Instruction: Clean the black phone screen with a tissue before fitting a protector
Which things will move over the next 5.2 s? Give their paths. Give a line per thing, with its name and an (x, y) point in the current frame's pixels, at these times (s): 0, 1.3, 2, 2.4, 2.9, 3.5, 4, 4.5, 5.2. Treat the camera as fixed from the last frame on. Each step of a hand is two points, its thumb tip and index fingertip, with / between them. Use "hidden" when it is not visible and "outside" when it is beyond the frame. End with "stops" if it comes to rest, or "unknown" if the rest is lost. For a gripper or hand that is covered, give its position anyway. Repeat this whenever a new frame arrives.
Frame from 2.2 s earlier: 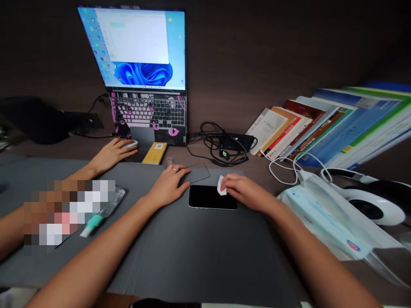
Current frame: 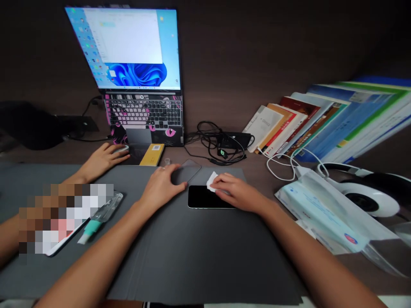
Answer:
white tissue: (213, 181) (210, 171) stops
clear screen protector: (185, 173) (183, 164) (211, 183) (212, 194) stops
left hand: (183, 181)/(181, 167) (188, 178)/(179, 156) (197, 208)/(194, 162) (194, 203)/(197, 183) (188, 192)/(187, 182) (189, 199)/(191, 186) (192, 203)/(193, 186) (192, 207)/(194, 187) (192, 207)/(193, 187)
right hand: (217, 192)/(209, 191) (210, 184)/(203, 171) (233, 207)/(226, 180) (231, 207)/(223, 184) (227, 209)/(219, 186) (227, 209)/(217, 187) (228, 209)/(218, 186) (233, 206)/(221, 185) (232, 206)/(221, 190)

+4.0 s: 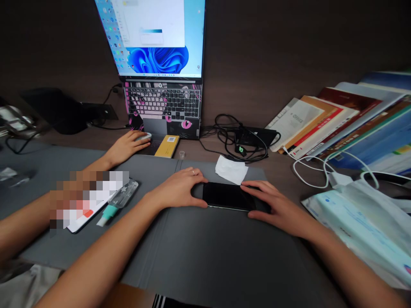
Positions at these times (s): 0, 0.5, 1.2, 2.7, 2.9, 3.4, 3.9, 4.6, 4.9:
right hand: (247, 213)/(237, 186) (254, 211)/(241, 185) (253, 210)/(240, 190) (230, 213)/(225, 200) (210, 211)/(206, 196) (231, 213)/(220, 193) (251, 195)/(247, 203) (244, 184)/(238, 188) (249, 179)/(241, 182)

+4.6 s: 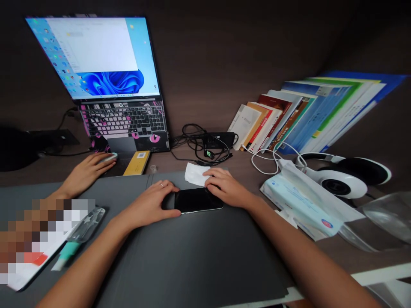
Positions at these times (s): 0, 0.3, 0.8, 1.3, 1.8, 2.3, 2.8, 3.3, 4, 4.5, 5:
white tissue: (196, 174) (201, 170) (219, 169) (202, 186) (193, 199) (196, 193) (193, 196) (189, 194) (188, 199) (190, 191) (190, 192)
left hand: (179, 210)/(179, 194) (179, 211)/(180, 193) (179, 211)/(180, 193) (179, 211)/(180, 192) (179, 211)/(179, 191) (179, 211)/(180, 191) (179, 211)/(180, 192) (180, 211)/(180, 192) (175, 208)/(181, 179) (190, 219)/(198, 192) (193, 225)/(200, 194)
right hand: (208, 184)/(205, 189) (211, 178)/(207, 182) (221, 171)/(217, 169) (207, 197)/(199, 198) (198, 210)/(192, 208) (197, 209)/(191, 204) (197, 213)/(188, 207) (193, 221)/(183, 204) (190, 226)/(184, 205) (198, 196)/(194, 188) (201, 190)/(198, 177)

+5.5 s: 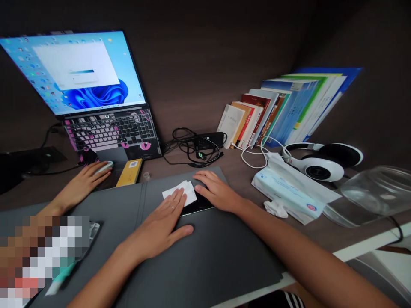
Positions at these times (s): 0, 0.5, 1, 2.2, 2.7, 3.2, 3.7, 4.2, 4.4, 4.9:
white tissue: (182, 192) (194, 202) (192, 198) (190, 196) (202, 193) (198, 196) (190, 201) (198, 204) (187, 204) (186, 208)
left hand: (189, 230)/(189, 195) (197, 239)/(203, 204) (196, 233)/(200, 201) (168, 195)/(173, 191) (170, 197)/(175, 193) (175, 199)/(179, 194) (180, 202)/(183, 194) (179, 200)/(180, 195) (178, 207)/(186, 202) (177, 207)/(182, 213)
right hand: (195, 187)/(191, 178) (211, 175)/(195, 175) (208, 179)/(193, 177) (195, 207)/(192, 207) (199, 200)/(206, 201) (196, 201)/(203, 204) (194, 214)/(194, 210) (195, 213)/(196, 213) (193, 221)/(186, 213) (195, 204)/(191, 203)

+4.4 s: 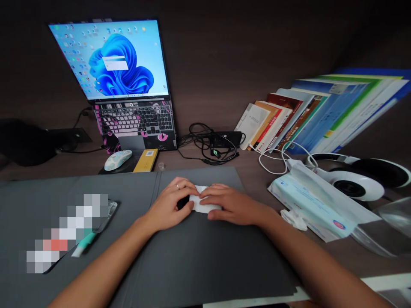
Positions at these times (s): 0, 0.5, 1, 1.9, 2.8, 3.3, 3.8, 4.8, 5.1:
white tissue: (202, 200) (199, 203) (203, 203) (202, 195) (208, 194) (210, 190) (190, 195) (195, 197) (204, 190)
left hand: (193, 201)/(200, 197) (190, 201)/(194, 207) (189, 202)/(198, 207) (190, 206)/(201, 200) (192, 209)/(195, 188) (191, 209)/(194, 190) (192, 208)/(196, 182) (187, 189)/(197, 184) (188, 189)/(195, 182)
right hand: (207, 217)/(200, 209) (211, 201)/(205, 199) (211, 198)/(204, 195) (217, 175)/(213, 181) (209, 196)/(207, 197) (211, 194)/(207, 196) (201, 200)/(192, 200) (195, 217)/(191, 201) (204, 199)/(202, 198)

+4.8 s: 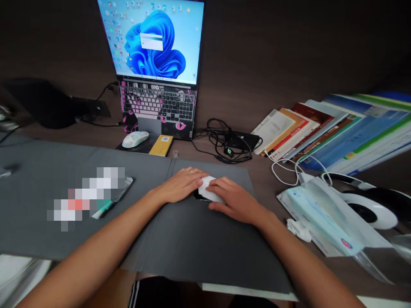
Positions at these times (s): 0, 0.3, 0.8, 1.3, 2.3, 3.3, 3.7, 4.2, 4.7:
white tissue: (209, 189) (218, 185) (215, 191) (205, 190) (233, 186) (230, 178) (232, 174) (238, 172) (236, 174)
left hand: (204, 181)/(212, 178) (203, 180)/(209, 175) (196, 169)/(200, 174) (197, 168)/(196, 178) (193, 175)/(196, 176) (198, 200)/(202, 180) stops
right hand: (208, 208)/(204, 193) (217, 193)/(214, 191) (213, 196)/(214, 196) (205, 204)/(205, 198) (233, 189)/(230, 191) (231, 180)/(225, 180) (235, 175)/(228, 175) (241, 170)/(234, 169) (238, 170)/(232, 171)

